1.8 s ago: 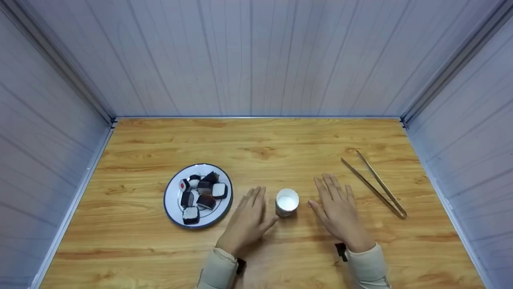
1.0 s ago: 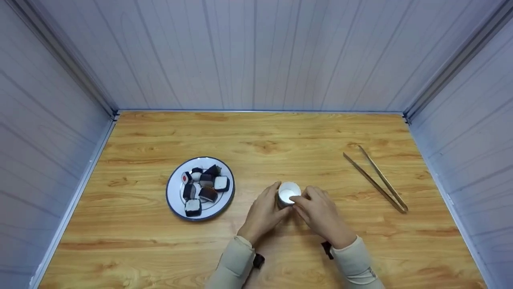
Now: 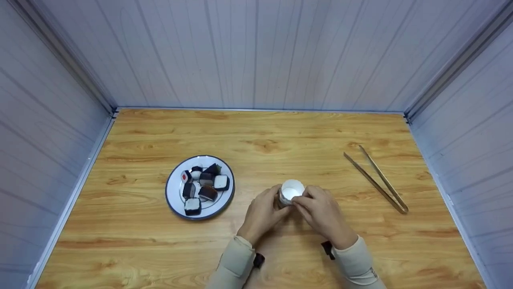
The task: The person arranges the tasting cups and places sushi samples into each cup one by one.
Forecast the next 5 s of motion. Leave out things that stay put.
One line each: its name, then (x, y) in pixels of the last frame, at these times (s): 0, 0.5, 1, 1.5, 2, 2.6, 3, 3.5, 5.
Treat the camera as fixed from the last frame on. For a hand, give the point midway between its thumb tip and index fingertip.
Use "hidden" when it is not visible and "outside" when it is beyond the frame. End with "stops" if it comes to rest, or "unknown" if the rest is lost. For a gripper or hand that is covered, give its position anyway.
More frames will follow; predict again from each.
white paper cup with red pattern: (293, 191) (293, 149) (274, 143) stops
white paper cup with red pattern: hidden (290, 194) (290, 194) (290, 194) (290, 194) (290, 194) (290, 194) (291, 193) (292, 145)
right hand: (291, 201) (293, 157) (275, 148) (274, 147) (292, 170) (292, 204) (289, 204) (292, 203) (292, 149)

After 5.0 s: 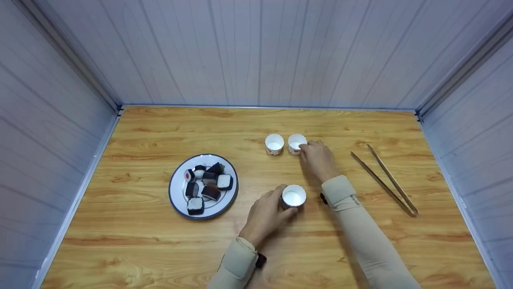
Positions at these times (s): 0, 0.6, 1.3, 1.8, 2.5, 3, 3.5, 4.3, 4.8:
white paper cup with red pattern: (293, 197) (293, 197) (293, 197) (293, 197) (295, 196) (295, 194) (317, 169) (317, 145) (316, 144)
right hand: (297, 148) (307, 169) (303, 199) (299, 203) (299, 204) (299, 203) (317, 178) (317, 153) (317, 148)

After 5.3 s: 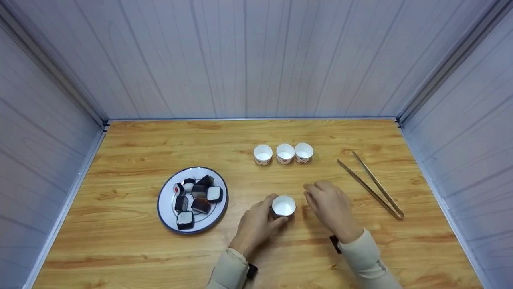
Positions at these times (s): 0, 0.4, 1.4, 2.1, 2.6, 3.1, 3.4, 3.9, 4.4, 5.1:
green paper cup: (284, 206) (284, 206) (283, 205) (285, 202) (305, 180) (326, 155) stops
right hand: (302, 189) (292, 209) (286, 215) (287, 212) (307, 190) (324, 162) (321, 159) (321, 162) (302, 195) (284, 216)

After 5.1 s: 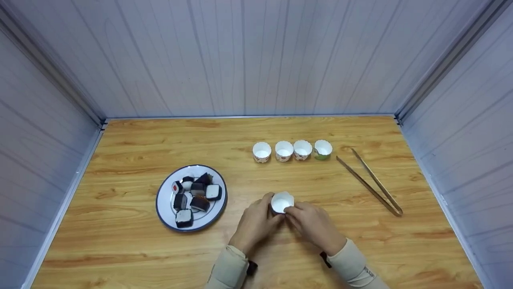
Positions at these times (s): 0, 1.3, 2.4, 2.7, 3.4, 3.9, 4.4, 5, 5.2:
green paper cup: (282, 203) (286, 192) (262, 170) stops
right hand: (284, 214) (287, 202) (265, 176) (268, 171) (290, 201) (284, 211) stops

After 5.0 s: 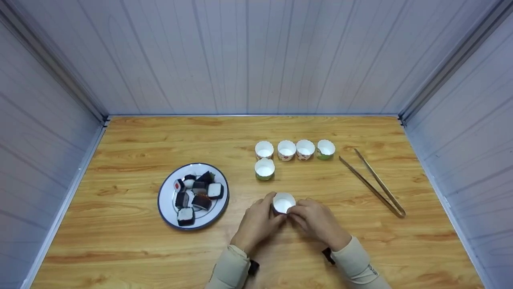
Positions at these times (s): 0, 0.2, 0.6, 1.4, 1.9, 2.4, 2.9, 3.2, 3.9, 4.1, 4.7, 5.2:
green paper cup: (284, 203) (284, 202) (293, 186) (289, 169) stops
brown patterned paper cup: hidden hidden (283, 205) (283, 205) (283, 205) (283, 205) (283, 205) (284, 204) (284, 204) (285, 202) (315, 167) (309, 169)
right hand: (286, 213) (286, 213) (293, 197) (290, 176) (293, 183) (289, 208) (286, 212) (285, 214) (286, 214) (287, 212) (312, 178) (309, 177)

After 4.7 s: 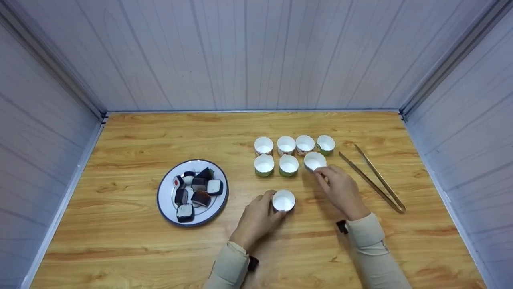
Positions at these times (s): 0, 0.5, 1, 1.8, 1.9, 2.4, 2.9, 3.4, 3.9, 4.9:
brown patterned paper cup: (283, 201) (283, 201) (283, 201) (283, 201) (283, 201) (283, 201) (289, 195) (330, 163) stops
right hand: (312, 173) (308, 173) (308, 176) (284, 209) (283, 211) (284, 211) (290, 205) (328, 173) (329, 172) (314, 196)

